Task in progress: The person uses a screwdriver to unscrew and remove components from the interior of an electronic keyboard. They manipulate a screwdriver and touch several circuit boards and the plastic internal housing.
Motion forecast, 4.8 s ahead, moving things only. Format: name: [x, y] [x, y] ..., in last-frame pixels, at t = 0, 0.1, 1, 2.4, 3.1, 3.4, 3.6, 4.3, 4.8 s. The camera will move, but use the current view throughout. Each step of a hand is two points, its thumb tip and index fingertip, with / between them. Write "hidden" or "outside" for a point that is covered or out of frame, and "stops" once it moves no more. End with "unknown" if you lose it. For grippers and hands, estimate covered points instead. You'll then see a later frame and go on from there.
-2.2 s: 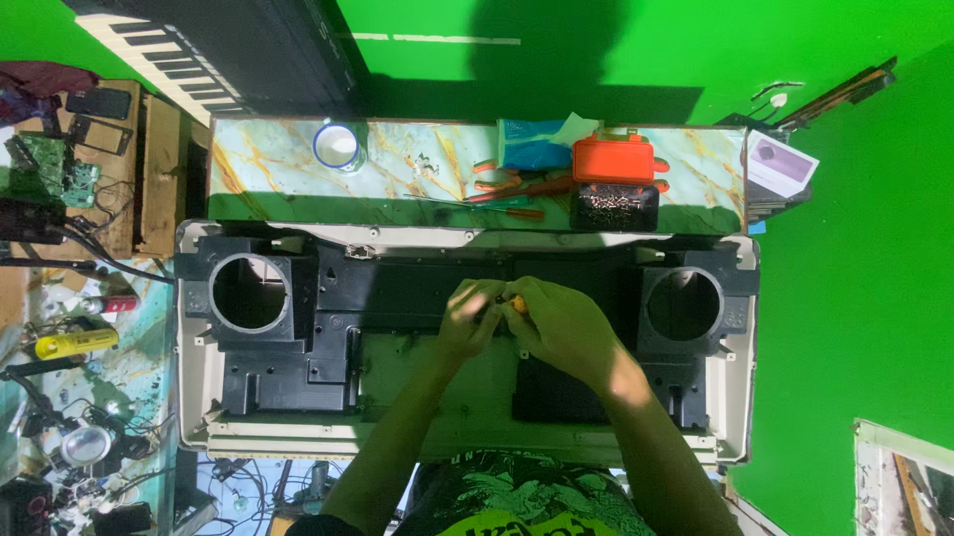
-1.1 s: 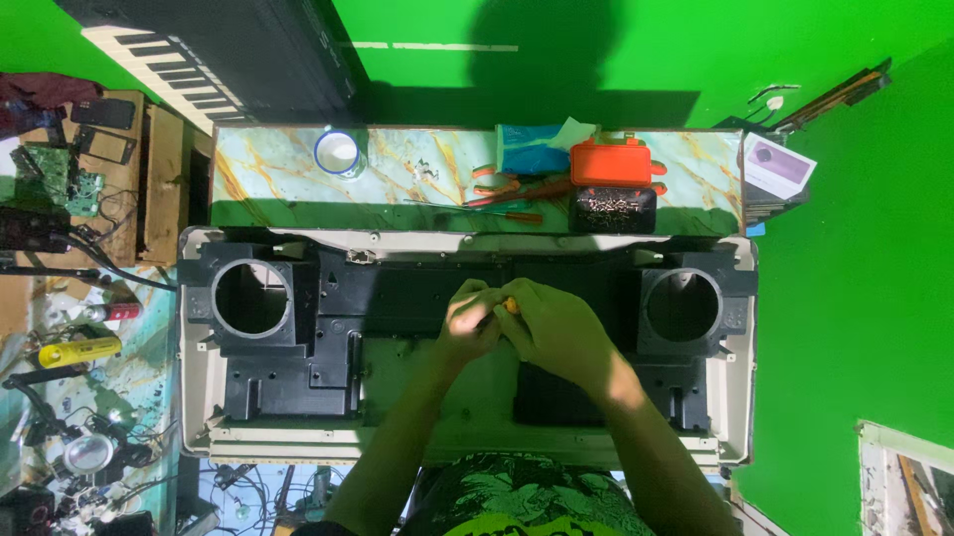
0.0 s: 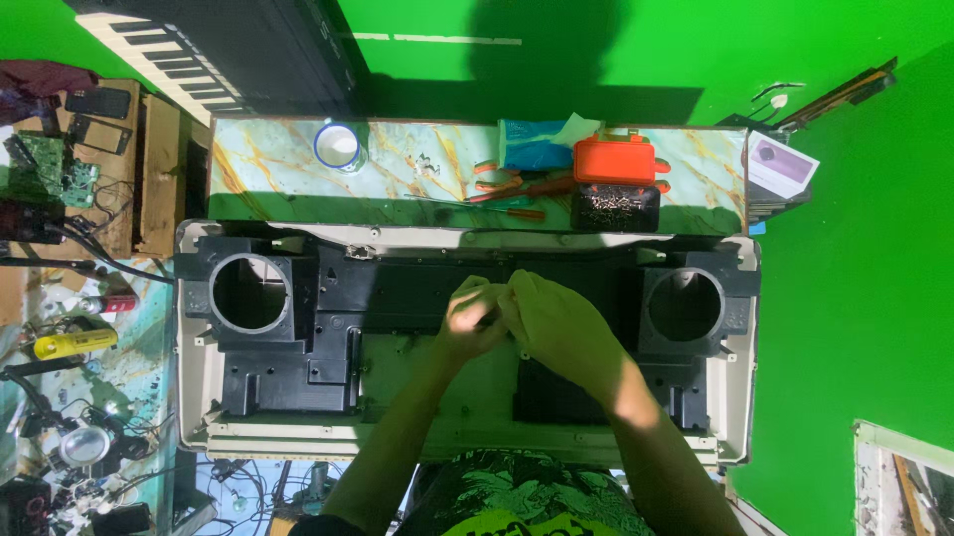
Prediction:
left hand: [509, 311]/[510, 296] [509, 313]/[510, 297] [500, 311]/[496, 302] [507, 320]/[506, 308] [509, 322]/[507, 311] [507, 325]/[503, 322] [507, 324]/[503, 320] [510, 326]/[503, 309] [503, 319]/[498, 312]
right hand: [504, 306]/[516, 297] [507, 310]/[515, 297] [496, 312]/[510, 302] [489, 313]/[504, 301] [493, 309]/[508, 306] [491, 319]/[503, 311] [492, 322]/[508, 316] [489, 318]/[505, 306] [494, 310]/[508, 304]

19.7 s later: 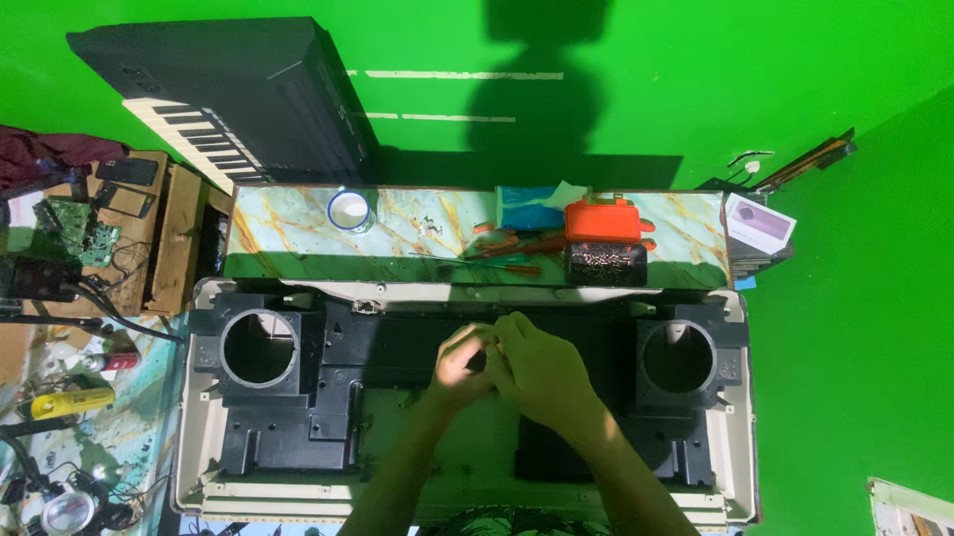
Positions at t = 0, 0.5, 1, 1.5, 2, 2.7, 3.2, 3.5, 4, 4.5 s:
orange and black screwdriver: [498, 347] [501, 349] [503, 348] [501, 352] [501, 354] [499, 348] [498, 352] [502, 353] [501, 350] [520, 345]
right hand: [492, 352]/[501, 344] [486, 356]/[503, 342] [493, 354]/[510, 343] [491, 355]/[508, 341] [491, 359]/[505, 345] [491, 357]/[502, 340] [487, 360]/[498, 342] [492, 361]/[503, 347] [492, 359]/[504, 348] [511, 350]/[525, 339]

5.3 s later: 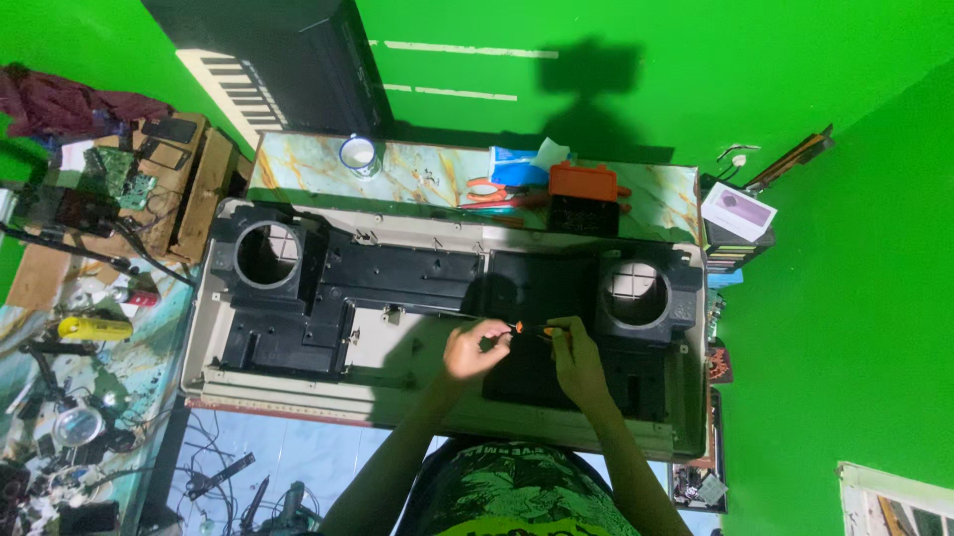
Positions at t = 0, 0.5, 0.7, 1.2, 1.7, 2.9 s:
orange and black screwdriver: [517, 328] [524, 344] [527, 349] [528, 355] [530, 357] [542, 357]
left hand: [508, 337]/[505, 326] [520, 354]/[517, 345] [521, 359]/[518, 349] [521, 369]/[522, 358] [525, 369]/[525, 359] [564, 304]/[570, 284]
right hand: [555, 332]/[551, 324] [561, 348]/[555, 340] [560, 348]/[553, 341] [558, 359]/[550, 346] [557, 369]/[555, 351] [578, 297]/[585, 288]

